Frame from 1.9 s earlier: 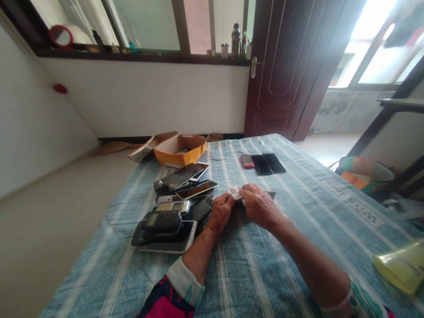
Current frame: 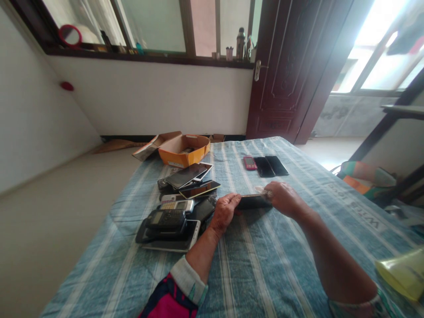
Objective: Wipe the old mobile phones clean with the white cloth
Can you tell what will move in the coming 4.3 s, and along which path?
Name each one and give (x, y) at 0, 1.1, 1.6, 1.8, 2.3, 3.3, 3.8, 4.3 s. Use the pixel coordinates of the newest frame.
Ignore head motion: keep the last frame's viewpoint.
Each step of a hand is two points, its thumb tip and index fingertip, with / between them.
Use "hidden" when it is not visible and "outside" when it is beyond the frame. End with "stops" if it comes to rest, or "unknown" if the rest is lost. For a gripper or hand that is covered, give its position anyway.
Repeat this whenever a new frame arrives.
white cloth: (265, 193) (275, 192) (263, 191) (261, 191) (244, 188) (268, 187) (253, 194) (238, 196)
right hand: (274, 197)/(268, 200) (282, 194)/(278, 200) (274, 197)/(267, 197) (273, 198)/(266, 197) (255, 193)/(245, 194) (277, 196)/(267, 191) (261, 197)/(254, 194) (251, 201)/(239, 194)

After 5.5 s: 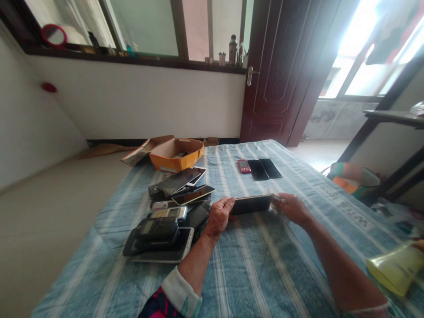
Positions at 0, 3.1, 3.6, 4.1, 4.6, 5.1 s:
white cloth: (276, 202) hidden hidden (291, 186) (254, 208) (248, 206)
black smartphone with pale metal rim: (252, 205) (287, 168) stops
left hand: (235, 199)/(239, 204) (240, 206)/(240, 203) (240, 206)/(240, 203) (245, 204)/(243, 201) (259, 210)/(251, 196) (241, 205)/(243, 202)

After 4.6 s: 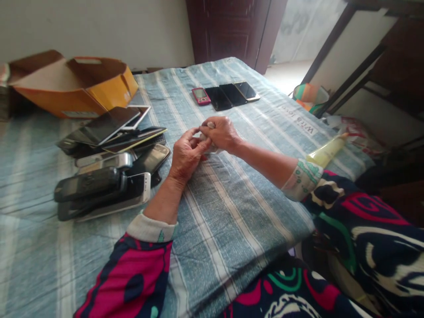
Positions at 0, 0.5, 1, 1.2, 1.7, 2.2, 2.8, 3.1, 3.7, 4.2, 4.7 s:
white cloth: (209, 141) (202, 141) (212, 141) (213, 136) (211, 138) (211, 139) (210, 140) (209, 139) (221, 122) (199, 134) (200, 131)
yellow-backed smartphone: (136, 140) (136, 140) (136, 140) (136, 140) (136, 140) (136, 140) (137, 144) (138, 132) (194, 143) (194, 149) (195, 148)
left hand: (213, 141)/(205, 129) (195, 143)/(196, 139) (206, 144)/(205, 135) (202, 146)/(198, 136) (199, 150)/(200, 144) (153, 144)/(155, 138) (127, 158)/(131, 158) (127, 145)/(130, 148) (192, 145)/(194, 148) (192, 147)/(194, 151) (193, 147)/(195, 153)
right hand: (199, 127)/(201, 131) (196, 144)/(195, 138) (208, 143)/(209, 136) (209, 136)/(211, 131) (208, 137)/(208, 134) (207, 139)/(207, 135) (207, 138)/(206, 134) (207, 137)/(206, 133) (221, 119)/(222, 117) (208, 138)/(193, 132) (207, 136)/(194, 131)

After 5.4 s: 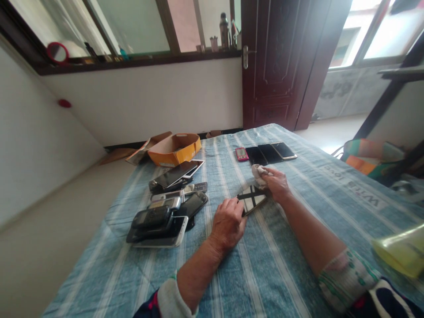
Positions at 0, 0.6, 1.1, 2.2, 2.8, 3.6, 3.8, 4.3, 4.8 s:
white cloth: (260, 175) (270, 173) (264, 174) (241, 187) (243, 186) (229, 193) (228, 192) (227, 191) (250, 179)
yellow-backed smartphone: (250, 198) (244, 201) (241, 197) (233, 197) (232, 197) (237, 191) (237, 192) (236, 192) (233, 194)
left hand: (244, 218)/(245, 210) (237, 222)/(231, 191) (235, 216)/(224, 186) (234, 213)/(219, 187) (235, 214)/(220, 188) (222, 200)/(213, 190) (221, 201)/(218, 193) (223, 201)/(220, 193) (225, 202)/(221, 193)
right hand: (258, 172)/(258, 168) (270, 172)/(271, 168) (264, 172)/(265, 169) (246, 195)/(238, 197) (248, 193)/(241, 193) (236, 202)/(228, 202) (237, 202)/(224, 199) (237, 201)/(224, 196) (256, 186)/(246, 179)

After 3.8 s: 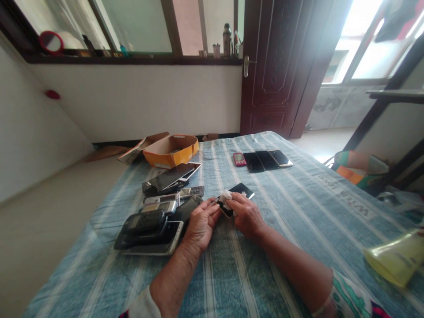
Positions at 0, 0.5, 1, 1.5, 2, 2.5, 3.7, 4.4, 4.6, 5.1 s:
white cloth: (226, 197) (226, 196) (248, 185) (254, 180) (224, 197) (249, 179) (236, 188) (222, 195) (238, 186) (239, 186)
left hand: (219, 206)/(216, 198) (221, 207)/(218, 198) (223, 208)/(219, 199) (228, 211)/(229, 201) (230, 211)/(223, 193) (225, 207)/(222, 194) (225, 204)/(222, 191) (228, 205)/(224, 190) stops
right hand: (235, 208)/(222, 205) (235, 206)/(222, 201) (254, 193)/(244, 184) (259, 185)/(253, 176) (230, 208)/(222, 206) (259, 189)/(247, 181) (243, 194)/(229, 190) (227, 205)/(216, 202) (242, 193)/(233, 190) (246, 194)/(233, 187)

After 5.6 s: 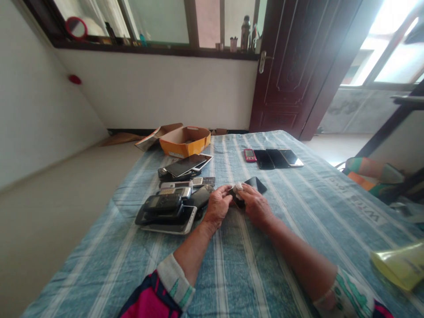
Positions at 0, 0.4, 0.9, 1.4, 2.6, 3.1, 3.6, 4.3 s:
white cloth: (238, 189) (234, 194) (255, 188) (250, 190) (249, 185) (246, 180) (258, 179) (253, 183)
yellow-backed smartphone: (249, 190) (248, 190) (243, 193) (245, 193) (249, 206) (248, 202) (246, 199) (247, 195)
left hand: (235, 197)/(235, 187) (233, 196)/(234, 188) (233, 198)/(235, 187) (233, 194)/(235, 188) (246, 194)/(246, 197) (246, 194)/(246, 197) (244, 192)/(245, 193) (240, 180)/(240, 187)
right hand: (246, 198)/(233, 191) (242, 203)/(230, 196) (262, 200)/(250, 189) (259, 200)/(246, 190) (256, 198)/(244, 187) (252, 184)/(243, 180) (258, 180)/(252, 177) (253, 184)/(251, 180)

